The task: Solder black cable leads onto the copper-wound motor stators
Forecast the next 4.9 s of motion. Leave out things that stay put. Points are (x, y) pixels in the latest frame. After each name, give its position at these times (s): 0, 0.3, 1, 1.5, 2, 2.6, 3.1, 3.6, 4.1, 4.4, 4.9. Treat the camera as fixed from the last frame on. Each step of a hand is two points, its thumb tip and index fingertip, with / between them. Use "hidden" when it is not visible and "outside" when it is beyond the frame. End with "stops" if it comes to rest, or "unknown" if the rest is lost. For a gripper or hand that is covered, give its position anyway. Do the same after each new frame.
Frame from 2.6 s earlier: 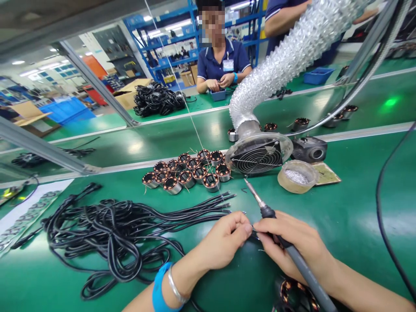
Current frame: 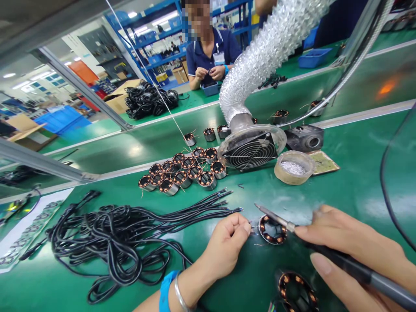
soldering iron: (335, 257) (334, 243) (289, 249) (296, 243) (295, 243) (343, 259) (340, 264) (345, 275) (354, 251) (327, 227) (291, 248)
coiled black cable bundle: (198, 303) (198, 304) (195, 307) (196, 307) (197, 309) outside outside outside (207, 311) (206, 311) (202, 307)
left hand: (254, 222)/(245, 236) (254, 222)/(246, 236) (251, 226)/(248, 240) (256, 224)/(247, 236) (255, 227)/(247, 238) (251, 226)/(246, 237) (255, 224)/(245, 237) (254, 224)/(244, 238) (255, 224)/(244, 238) (256, 224)/(244, 238) (259, 231)/(248, 233)
right hand: (318, 251)/(301, 238) (309, 231)/(298, 211) (271, 236)/(258, 234) (268, 238)/(262, 227) (271, 230)/(262, 225) (315, 248)/(301, 240) (314, 253)/(297, 246) (324, 268)/(309, 259) (326, 236)/(313, 225) (304, 204)/(296, 194) (271, 230)/(262, 233)

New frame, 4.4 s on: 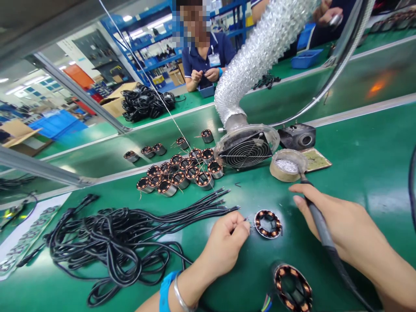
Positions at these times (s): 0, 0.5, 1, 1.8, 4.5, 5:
soldering iron: (318, 221) (285, 242) (285, 241) (279, 232) hidden hidden
copper-wound motor stator: (268, 224) (264, 224) (264, 222) (258, 222) hidden hidden
coiled black cable bundle: (205, 306) (199, 301) (198, 297) (198, 296) (143, 281) (135, 291)
left hand: (252, 221)/(241, 235) (255, 227)/(245, 230) (247, 218)/(241, 225) (246, 221)/(249, 232) outside/(102, 302) outside
right hand: (297, 200)/(290, 191) (266, 225)/(257, 228) (265, 226)/(255, 223) (259, 221)/(246, 219) unknown

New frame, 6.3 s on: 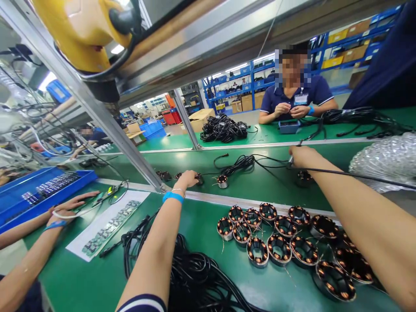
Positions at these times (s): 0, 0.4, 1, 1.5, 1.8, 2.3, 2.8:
soldering iron: (291, 159) (282, 155) (288, 179) (383, 256) outside hidden hidden
copper-wound motor stator: (301, 179) (285, 182) stops
copper-wound motor stator: (222, 181) (222, 181) (222, 181) (210, 182) (286, 245) hidden hidden
copper-wound motor stator: (198, 179) (194, 180) (190, 181) (199, 182) (230, 199) outside outside
left hand: (199, 179)/(197, 176) (196, 173)/(194, 170) (195, 179)/(191, 176) (204, 177)/(200, 174) (230, 199)/(222, 207) unknown
right hand: (286, 159)/(290, 154) (274, 149)/(272, 144) (292, 173)/(275, 171) unknown

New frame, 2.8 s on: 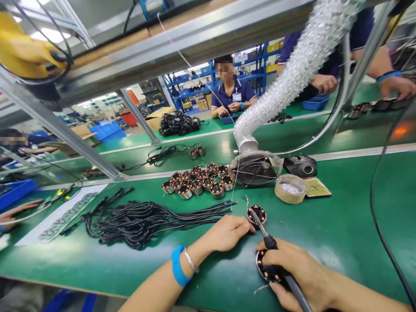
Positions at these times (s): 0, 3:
soldering iron: (281, 264) (288, 238)
copper-wound motor stator: (270, 264) (275, 236)
left hand: (251, 227)/(256, 238) (184, 262)/(186, 268)
right hand: (280, 278)/(267, 268) (276, 243)/(268, 226)

